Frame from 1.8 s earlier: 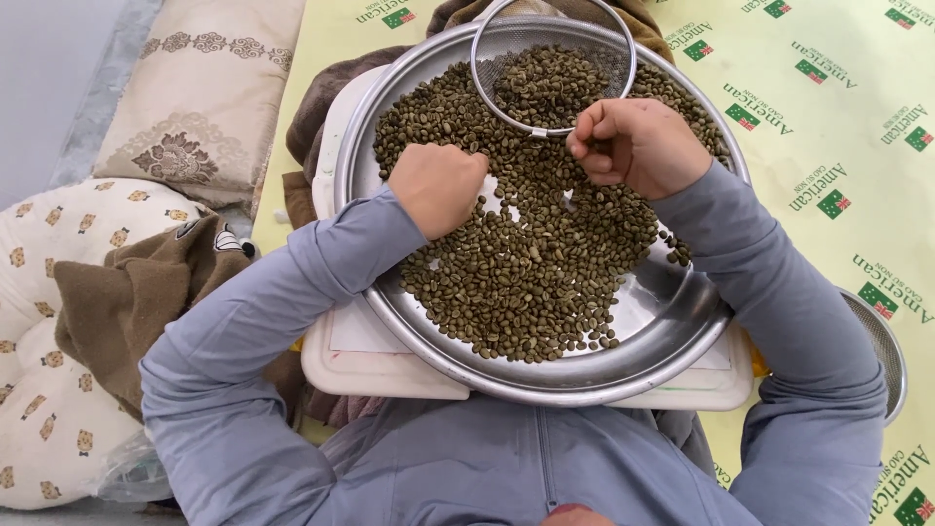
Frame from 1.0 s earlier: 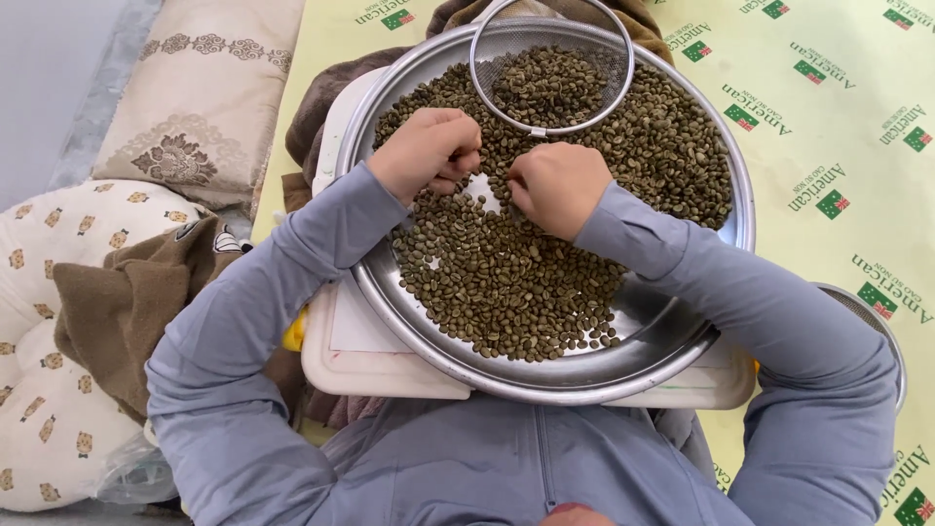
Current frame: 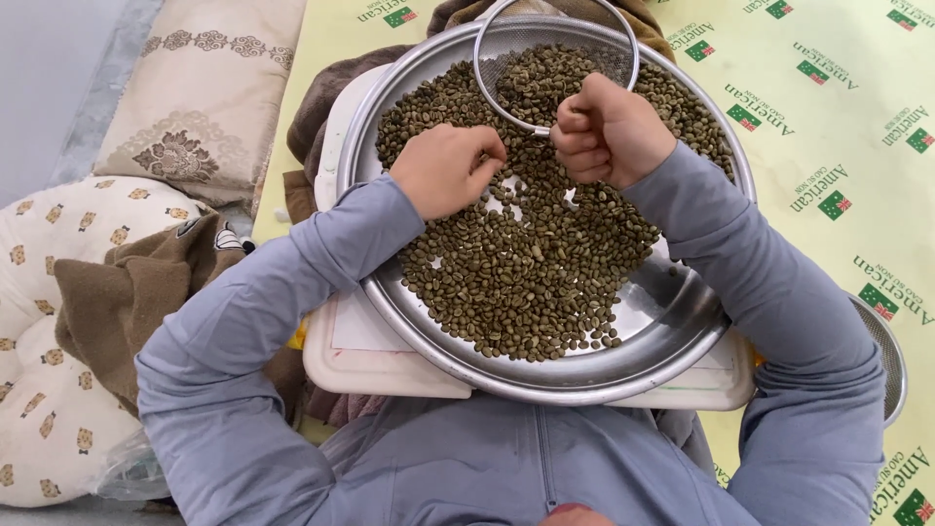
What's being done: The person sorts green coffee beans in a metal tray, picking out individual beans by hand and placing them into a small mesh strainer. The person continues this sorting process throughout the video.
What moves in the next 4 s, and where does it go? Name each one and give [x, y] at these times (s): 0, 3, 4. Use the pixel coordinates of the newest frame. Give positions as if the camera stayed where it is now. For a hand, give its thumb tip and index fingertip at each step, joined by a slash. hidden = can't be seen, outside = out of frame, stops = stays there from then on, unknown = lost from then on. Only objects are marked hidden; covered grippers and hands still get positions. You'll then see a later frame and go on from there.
right hand: [578, 98]/[598, 121] [532, 181]/[524, 201] [532, 186]/[529, 179]

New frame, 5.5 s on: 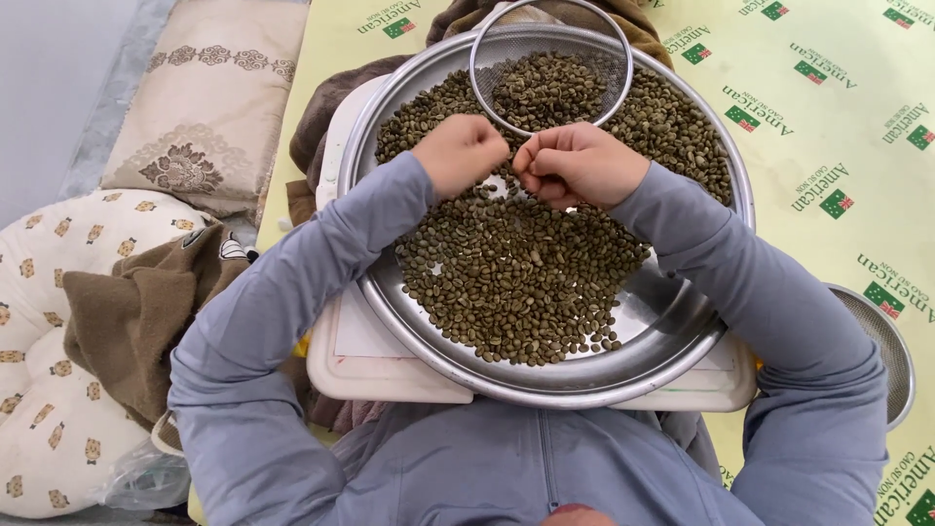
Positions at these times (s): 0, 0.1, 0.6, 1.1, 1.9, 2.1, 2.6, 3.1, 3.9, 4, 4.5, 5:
left hand: [498, 152]/[494, 158] [491, 134]/[487, 140] [478, 137]/[488, 145] [489, 172]/[494, 172] [497, 164]/[492, 157] [494, 134]/[501, 140] [472, 112]/[478, 118] [459, 129]/[467, 120] [492, 169]/[504, 172] [492, 169]/[504, 173] [494, 198]/[498, 197] [502, 196]/[498, 189]
right hand: [533, 169]/[523, 173] [540, 168]/[528, 177] [523, 186]/[519, 182] [515, 186]/[514, 179] [533, 172]/[513, 186] [528, 179]/[510, 181] [516, 191]/[514, 186] [535, 149]/[530, 160] [523, 195]/[526, 194] [527, 192]/[528, 192] [523, 191]/[526, 188] [551, 202]/[555, 200]

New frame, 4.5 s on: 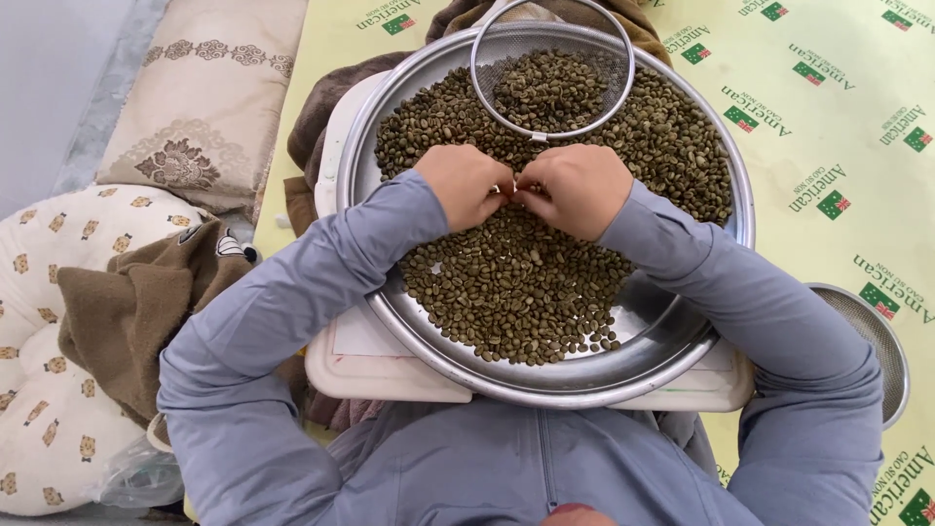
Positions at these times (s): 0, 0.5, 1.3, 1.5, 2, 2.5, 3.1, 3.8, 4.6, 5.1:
left hand: [495, 196]/[499, 195] [504, 195]/[499, 187] [502, 179]/[506, 196] [511, 202]/[509, 201] [515, 217]/[515, 199] [511, 215]/[515, 196] [498, 219]/[495, 208] [493, 204]/[491, 182] [490, 197]/[493, 178] [725, 406]/[716, 413]
right hand: [524, 189]/[528, 186] [552, 201]/[556, 198] [575, 155]/[554, 155] [566, 179]/[550, 195] [572, 210]/[568, 198] [558, 196]/[569, 192] [579, 216]/[587, 212] [572, 192]/[572, 186] [575, 191]/[573, 184] [586, 137]/[575, 139]

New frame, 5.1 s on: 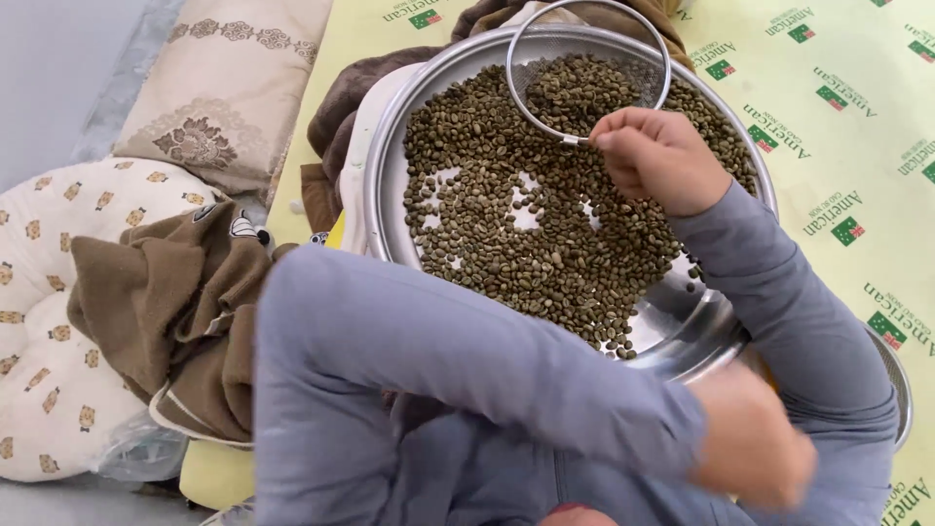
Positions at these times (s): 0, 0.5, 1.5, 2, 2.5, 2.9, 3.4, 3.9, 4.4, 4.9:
left hand: [732, 415]/[723, 422] [687, 446]/[647, 427] [490, 148]/[493, 151] [506, 147]/[493, 149] [486, 125]/[488, 132] [491, 146]/[498, 160] [495, 174]/[503, 158] [501, 179]/[501, 168] [506, 174]/[500, 165] [506, 162]/[517, 165]
right hand: [608, 141]/[597, 143] [631, 99]/[625, 103] [565, 126]/[559, 114] [558, 147]/[547, 132] [558, 158]/[541, 144] [531, 197]/[520, 182] [552, 189]/[553, 185] [558, 188]/[559, 183] [569, 167]/[558, 163] [598, 162]/[588, 169]

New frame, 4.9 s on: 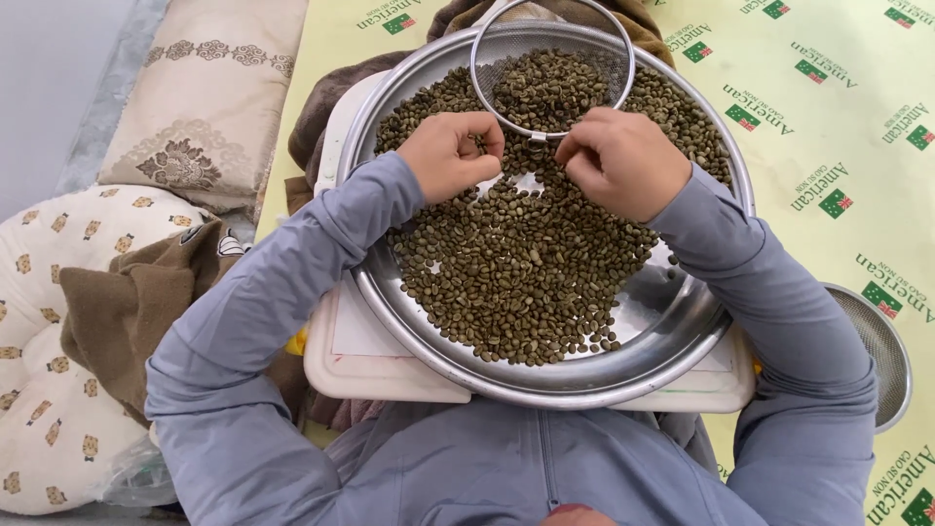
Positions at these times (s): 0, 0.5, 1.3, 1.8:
left hand: [485, 160]/[496, 161] [485, 155]/[498, 158] [517, 62]/[511, 83] [537, 39]/[558, 34]
right hand: [577, 154]/[567, 162] [564, 174]/[573, 174] [589, 74]/[573, 65] [615, 127]/[607, 132]

